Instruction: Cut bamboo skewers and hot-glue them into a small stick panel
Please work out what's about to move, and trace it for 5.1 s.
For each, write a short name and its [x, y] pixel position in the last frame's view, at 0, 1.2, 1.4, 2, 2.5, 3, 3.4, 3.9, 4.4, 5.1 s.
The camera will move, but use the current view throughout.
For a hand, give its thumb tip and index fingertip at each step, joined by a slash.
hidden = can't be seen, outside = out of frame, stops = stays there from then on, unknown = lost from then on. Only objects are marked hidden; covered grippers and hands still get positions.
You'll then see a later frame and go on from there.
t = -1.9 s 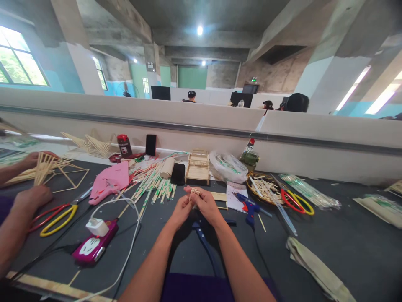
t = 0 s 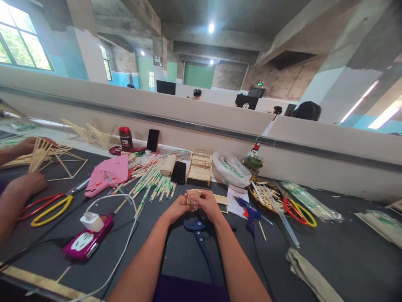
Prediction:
bundle of short bamboo sticks: [193, 196] [194, 198] [193, 198] [194, 199] [196, 198] [195, 198] [195, 198] [177, 189] [176, 185] [178, 202]
single bamboo stick: hidden hidden hidden hidden [216, 194] [202, 197] [202, 196] [201, 201] stops
left hand: [199, 208]/[199, 206] [200, 207]/[202, 208] [200, 208]/[202, 209] [201, 209]/[203, 209] [202, 208]/[203, 207] [201, 208]/[202, 208] [201, 208]/[201, 208] [184, 192]/[182, 189] [182, 188]/[182, 185] [180, 204]/[178, 198]
right hand: [192, 197]/[187, 193] [199, 191]/[197, 190] [199, 191]/[197, 190] [204, 189]/[203, 189] [227, 186]/[228, 187] [203, 195]/[203, 192] stops

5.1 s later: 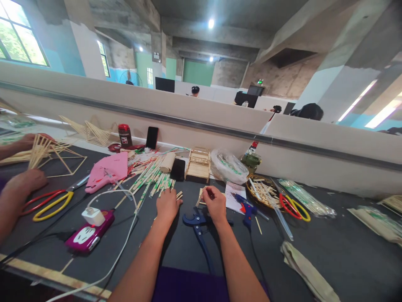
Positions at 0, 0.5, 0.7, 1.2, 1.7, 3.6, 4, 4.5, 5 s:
bundle of short bamboo sticks: [177, 198] [160, 212] stops
single bamboo stick: [200, 196] [196, 196] [191, 199] [192, 200] [191, 199] [190, 190] [190, 191] [190, 185] [187, 186]
blue pipe cutter: [200, 228] [200, 228] [200, 228] [200, 228] [200, 228] [200, 228] [200, 228] [200, 226] [223, 208]
left hand: [180, 200]/[177, 195] [198, 198]/[201, 193] [195, 197]/[198, 195] [195, 200]/[197, 201] [196, 199]/[197, 198] [194, 189]/[193, 187] [195, 190]/[196, 189] [192, 190]/[193, 188] [187, 190]/[190, 186]
right hand: [204, 190]/[203, 192] [198, 192]/[196, 193] [195, 192]/[193, 194] stops

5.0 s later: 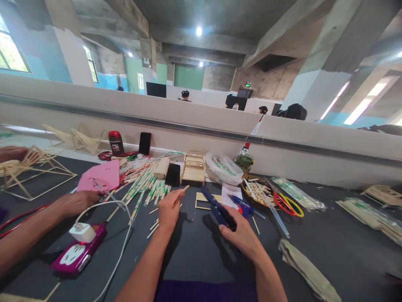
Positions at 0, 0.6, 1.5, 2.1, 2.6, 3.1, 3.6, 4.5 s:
single bamboo stick: [182, 192] [191, 206] [190, 214] [190, 214] [189, 217] [190, 216] [184, 218] [181, 196]
blue pipe cutter: [220, 211] [210, 217] [209, 220] [207, 219] [204, 219] [204, 218] [203, 210] [203, 232]
left hand: [182, 196]/[186, 191] [193, 212]/[194, 216] [193, 220]/[194, 225] [191, 220]/[190, 224] [191, 221]/[189, 226] [193, 221]/[188, 225] [194, 217]/[192, 218] [185, 195]/[184, 192]
right hand: [220, 228]/[217, 207] [216, 232]/[211, 204] [217, 233]/[209, 208] [213, 231]/[207, 214] [208, 231]/[208, 224] [208, 230]/[208, 224] [208, 218]/[209, 216] [204, 215]/[205, 209]

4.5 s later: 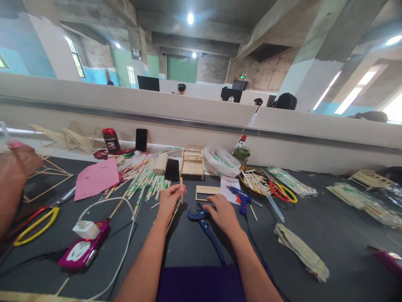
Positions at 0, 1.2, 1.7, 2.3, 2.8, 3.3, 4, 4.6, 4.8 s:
bundle of short bamboo sticks: [173, 215] [173, 215] [173, 202] [182, 205] [187, 211] [186, 197] [188, 208] stops
single bamboo stick: [182, 190] [171, 183] [210, 191] [205, 193] [205, 195] [206, 194] [202, 196] [200, 201] [201, 201]
left hand: [186, 188]/[184, 186] [173, 187]/[174, 189] [179, 209]/[171, 200] [177, 209]/[174, 210] [177, 211]/[175, 210] [177, 198]/[176, 199] [186, 194]/[185, 192] [193, 203]/[196, 200] [194, 205]/[198, 200]
right hand: [205, 206]/[206, 201] [230, 153]/[228, 153] [214, 188]/[212, 186] [212, 194]/[206, 192] [211, 196]/[205, 195] [214, 196]/[207, 194] [209, 198]/[204, 199] stops

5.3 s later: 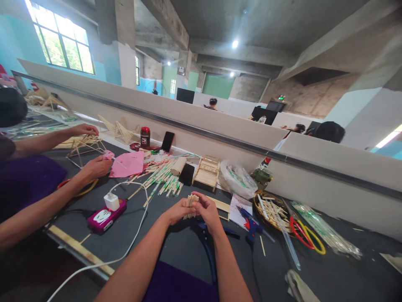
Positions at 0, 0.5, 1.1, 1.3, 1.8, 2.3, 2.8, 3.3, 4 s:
right hand: [195, 203]/[193, 193] [192, 198]/[188, 197] [191, 199]/[186, 199] [192, 200]/[186, 200] [191, 203]/[185, 201] [192, 201]/[186, 201] [196, 200]/[191, 198] stops

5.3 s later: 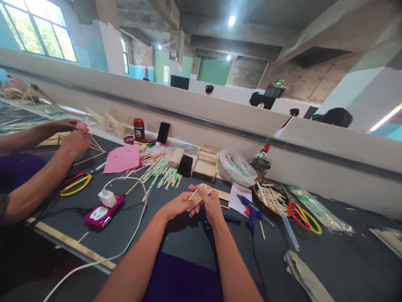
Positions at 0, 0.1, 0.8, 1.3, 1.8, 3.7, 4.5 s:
bundle of short bamboo sticks: [199, 193] [198, 194] [178, 184] [177, 182] [176, 183] [180, 173] [181, 175]
blue pipe cutter: [207, 225] [207, 225] [207, 222] [205, 208] [244, 195] [164, 181] [164, 181]
left hand: [201, 203]/[200, 208] [199, 198]/[201, 200] [184, 183]/[184, 182] [183, 183]/[183, 181] [182, 185]/[182, 183] [184, 178]/[186, 178] [188, 181]/[189, 180]
right hand: [201, 187]/[194, 188] [204, 185]/[199, 183] [206, 239]/[213, 210] [203, 220]/[207, 206] [240, 199]/[252, 195] [185, 185]/[183, 188] [189, 184]/[187, 187]

